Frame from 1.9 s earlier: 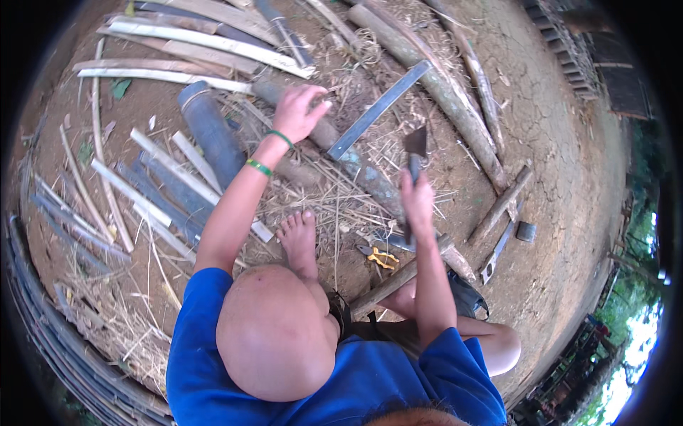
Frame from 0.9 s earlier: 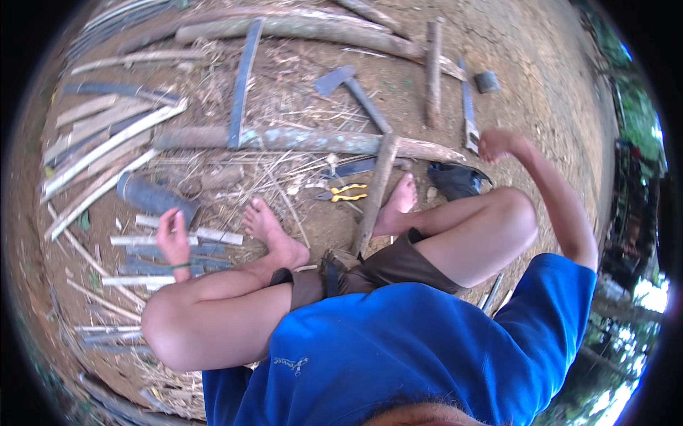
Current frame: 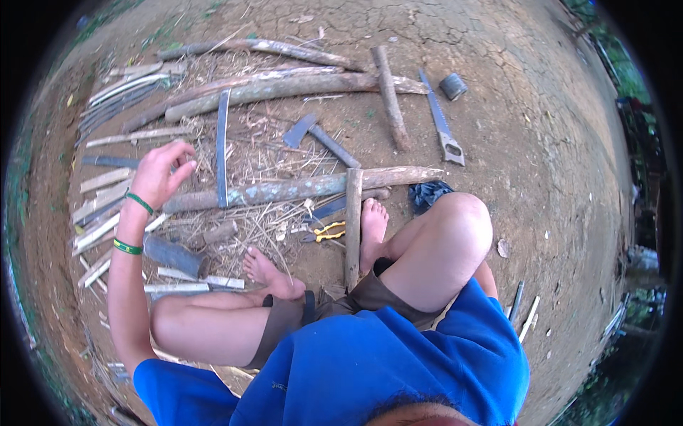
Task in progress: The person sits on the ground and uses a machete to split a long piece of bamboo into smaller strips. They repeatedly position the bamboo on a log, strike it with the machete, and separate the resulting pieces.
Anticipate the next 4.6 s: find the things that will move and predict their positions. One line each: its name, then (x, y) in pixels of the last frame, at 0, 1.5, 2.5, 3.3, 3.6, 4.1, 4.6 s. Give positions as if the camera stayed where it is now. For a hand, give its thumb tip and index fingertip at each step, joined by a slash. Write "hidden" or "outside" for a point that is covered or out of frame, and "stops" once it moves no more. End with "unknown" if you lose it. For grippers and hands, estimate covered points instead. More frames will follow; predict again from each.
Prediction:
hatchet with dark handle: (318, 134) (318, 134) (318, 134) (318, 134) (318, 134) (329, 138) (334, 141)
black plastic bag: (429, 196) (363, 121) (336, 121) (359, 126) stops
left hand: (192, 164)/(189, 154) (345, 124)/(369, 91) (295, 134)/(311, 115) (260, 106)/(266, 98) (226, 80)/(228, 78) (226, 90)/(223, 87) (230, 92)/(229, 89)
right hand: (448, 208)/(451, 210) (368, 109)/(370, 107) (353, 125)/(358, 122) (260, 107)/(272, 88) (292, 93)/(303, 91) (334, 157)/(339, 136) (334, 152)/(343, 138)

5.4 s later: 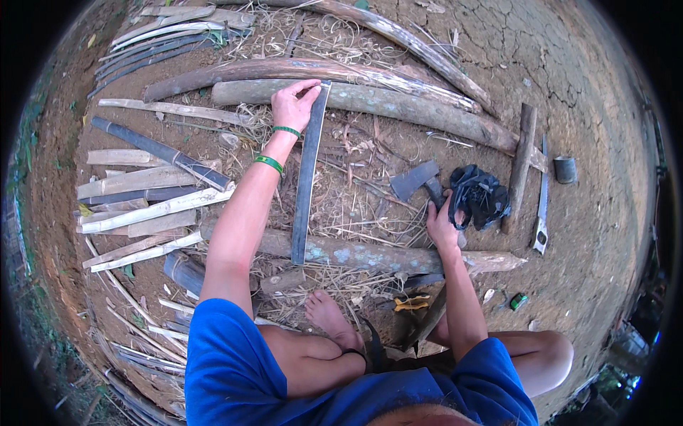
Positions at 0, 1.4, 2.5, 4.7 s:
hatchet with dark handle: (432, 186) (432, 187) (350, 101) (333, 87)
left hand: (317, 87)/(317, 81) (316, 85)/(315, 80) (323, 89)/(322, 84) (328, 125)/(316, 138)
right hand: (431, 205)/(446, 192) (432, 205)/(446, 189) (349, 113)/(362, 119) (338, 99)/(351, 99)

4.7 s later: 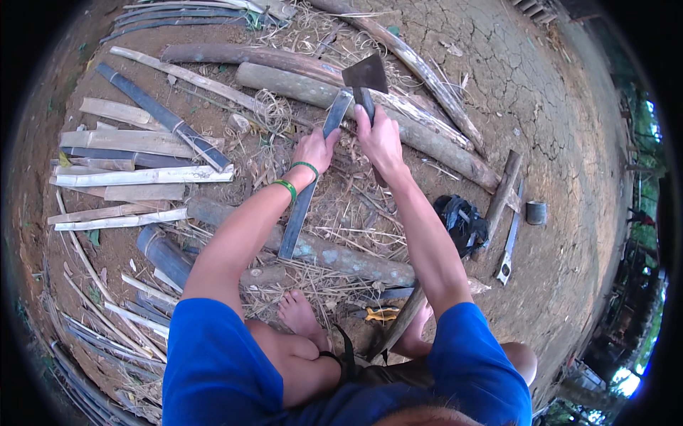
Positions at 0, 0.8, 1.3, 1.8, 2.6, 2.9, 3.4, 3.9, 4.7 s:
hatchet with dark handle: (366, 98) (368, 93) (404, 191) (402, 212) (413, 219) stops
dark bamboo slat: (153, 301) (153, 301) (153, 301) (153, 301) (170, 311) (174, 301) (195, 313) (324, 232) (331, 187)
left hand: (340, 131)/(323, 141) (339, 128)/(322, 140) (332, 134)/(315, 143) (289, 163)/(284, 160) (208, 295)/(199, 302) (206, 293)/(195, 297) (196, 295)/(180, 287) (318, 244)/(306, 212) (301, 251)/(301, 247)
right hand: (363, 109)/(372, 112) (362, 104)/(372, 115) (403, 198)/(416, 196) (396, 232)/(407, 210) (419, 241)/(418, 222) (355, 255)/(355, 234) (294, 298)/(289, 281) (324, 214)/(324, 201) (337, 161)/(337, 156)

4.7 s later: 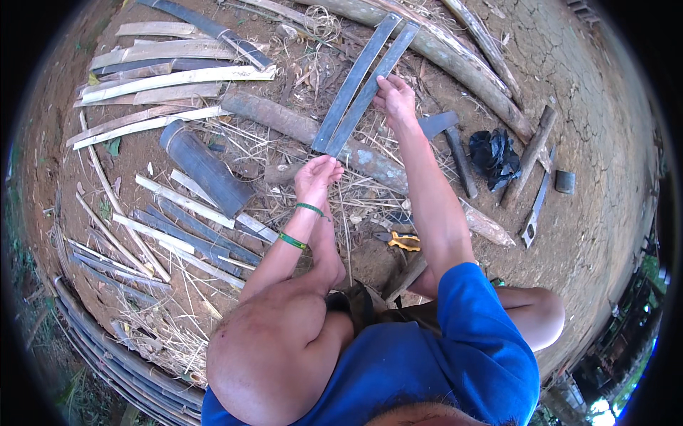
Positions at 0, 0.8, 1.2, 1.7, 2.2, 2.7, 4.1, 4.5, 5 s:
black plastic bag: (494, 158) (494, 158) (494, 158) (494, 158) (494, 158) (494, 158) (480, 151) (491, 166) (499, 173)
left hand: (332, 158)/(331, 157) (331, 155)/(329, 156) (332, 156)/(331, 155) (331, 155)/(333, 156) (329, 154)/(329, 155) (325, 150)/(326, 153) (319, 170)/(317, 168) (314, 159)/(313, 156) (305, 157)/(304, 153)
right hand: (377, 77)/(377, 75) (373, 77)/(372, 75) (374, 75)/(372, 74) (374, 76)/(372, 74) (371, 75)/(370, 72) (402, 85)/(403, 86) (476, 156)/(479, 151) (495, 164)/(494, 163) (507, 169)/(505, 169)

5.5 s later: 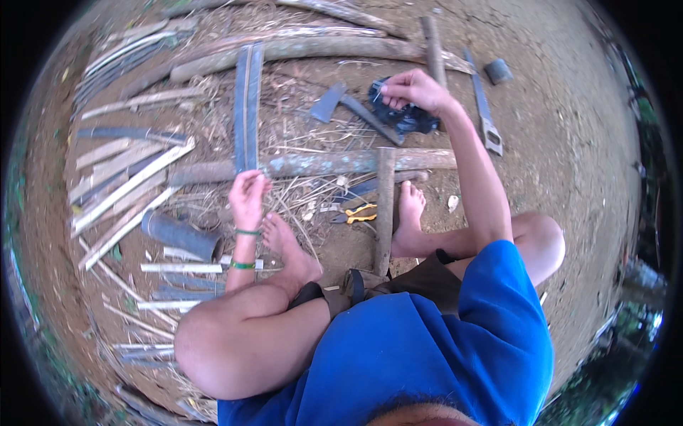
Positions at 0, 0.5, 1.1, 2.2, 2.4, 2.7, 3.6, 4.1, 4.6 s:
hatchet with dark handle: (350, 104) (350, 104) (344, 102) (356, 97) (342, 99) (320, 110) (286, 143) (271, 162) (270, 163)
small metal nail: (379, 92) (302, 125) (257, 180) (252, 168) stops
right hand: (381, 92)/(380, 97) (303, 131)/(309, 133) (332, 125)/(339, 116) (349, 103)/(354, 110) (332, 111)/(338, 114) (310, 125)/(317, 127) (284, 166)/(291, 159) (270, 178)/(277, 161) (268, 179)/(273, 162)

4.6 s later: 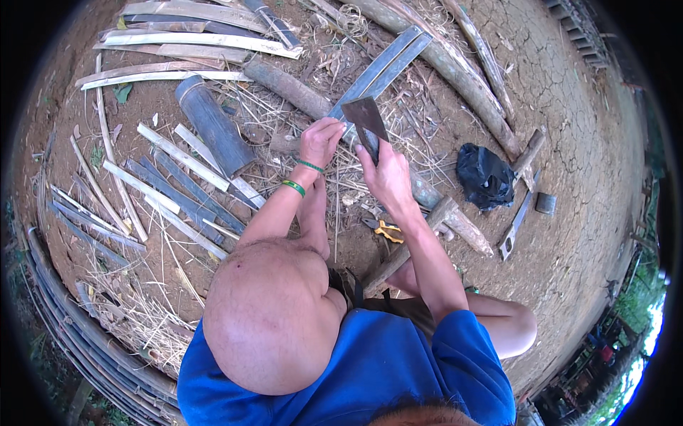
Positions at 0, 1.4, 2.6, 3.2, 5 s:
hatchet with dark handle: (369, 136) (363, 136) (381, 153) (387, 136) (362, 149)
left hand: (343, 128)/(343, 124) (345, 129)/(342, 127) (368, 103)/(358, 82) (369, 102)/(368, 95) (372, 105)/(371, 96)
right hand: (360, 149)/(373, 137) (360, 151)/(372, 145) (372, 163)/(383, 160) (377, 146)/(385, 147) (360, 156)/(373, 150)

